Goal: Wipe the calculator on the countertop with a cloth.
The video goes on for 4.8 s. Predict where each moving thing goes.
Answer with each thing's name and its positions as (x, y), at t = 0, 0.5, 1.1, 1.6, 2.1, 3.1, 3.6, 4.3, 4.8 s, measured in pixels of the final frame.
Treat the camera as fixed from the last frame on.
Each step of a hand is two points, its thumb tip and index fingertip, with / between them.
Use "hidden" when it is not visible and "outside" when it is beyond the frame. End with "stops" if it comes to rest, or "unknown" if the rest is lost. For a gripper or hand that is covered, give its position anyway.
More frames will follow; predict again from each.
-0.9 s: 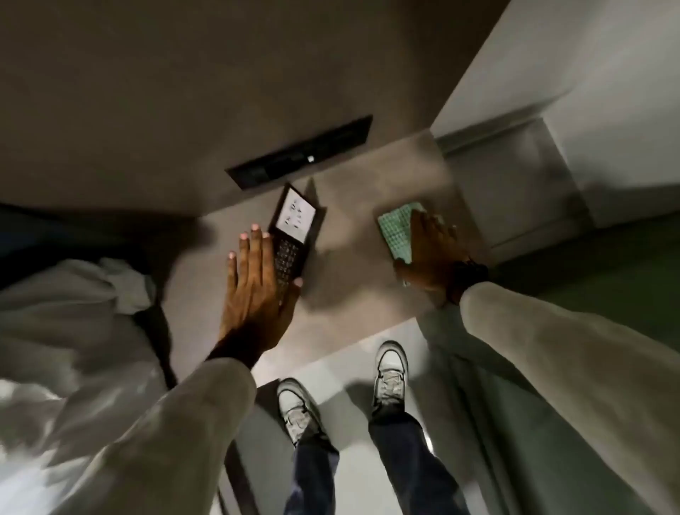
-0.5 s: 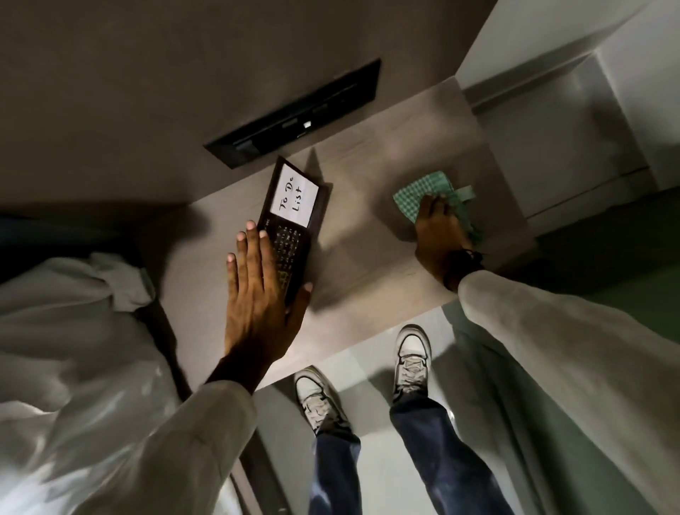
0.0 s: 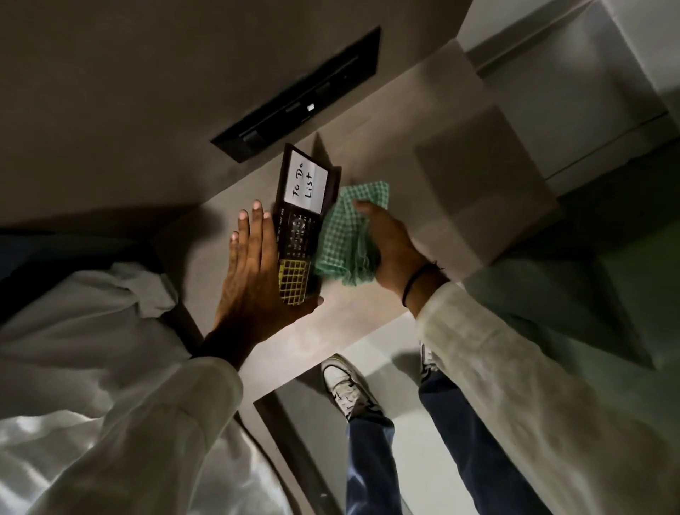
green checkered cloth: (351, 234) (314, 244) (313, 237) (301, 242) (303, 226) (301, 237) (303, 236) (296, 223) (300, 227)
right hand: (349, 213)/(342, 220) (312, 241)/(314, 248) (316, 235)/(314, 230) (301, 236)/(303, 235) (307, 226)/(306, 227) (307, 240)/(308, 235) (306, 233)/(305, 235) (304, 220)/(306, 220) (305, 225)/(308, 226)

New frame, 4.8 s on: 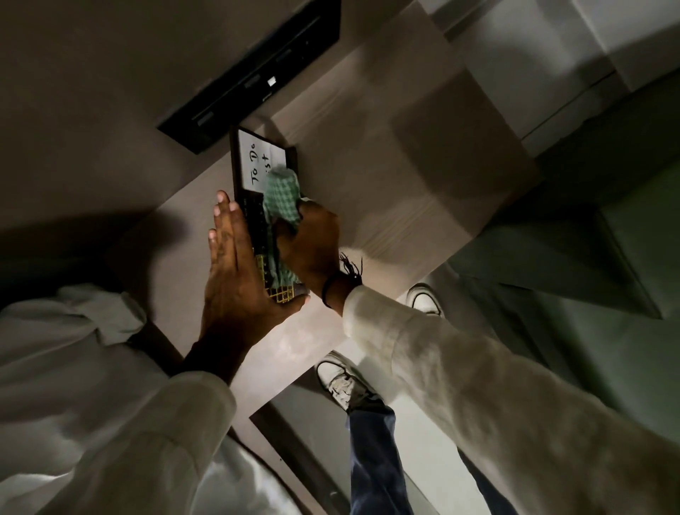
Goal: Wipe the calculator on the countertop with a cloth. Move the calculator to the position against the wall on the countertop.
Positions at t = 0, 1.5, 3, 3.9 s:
green checkered cloth: (282, 218) (411, 187) (364, 219) (364, 219)
dark calculator-like desk calendar with To Do List panel: (265, 216) (280, 213) (254, 236) (226, 210)
left hand: (312, 279)/(232, 208) (311, 292)/(235, 200) (119, 256)/(176, 261) (92, 229)/(143, 222)
right hand: (283, 216)/(286, 218) (413, 190)/(418, 175) (309, 152)/(313, 185) (269, 128)/(284, 160)

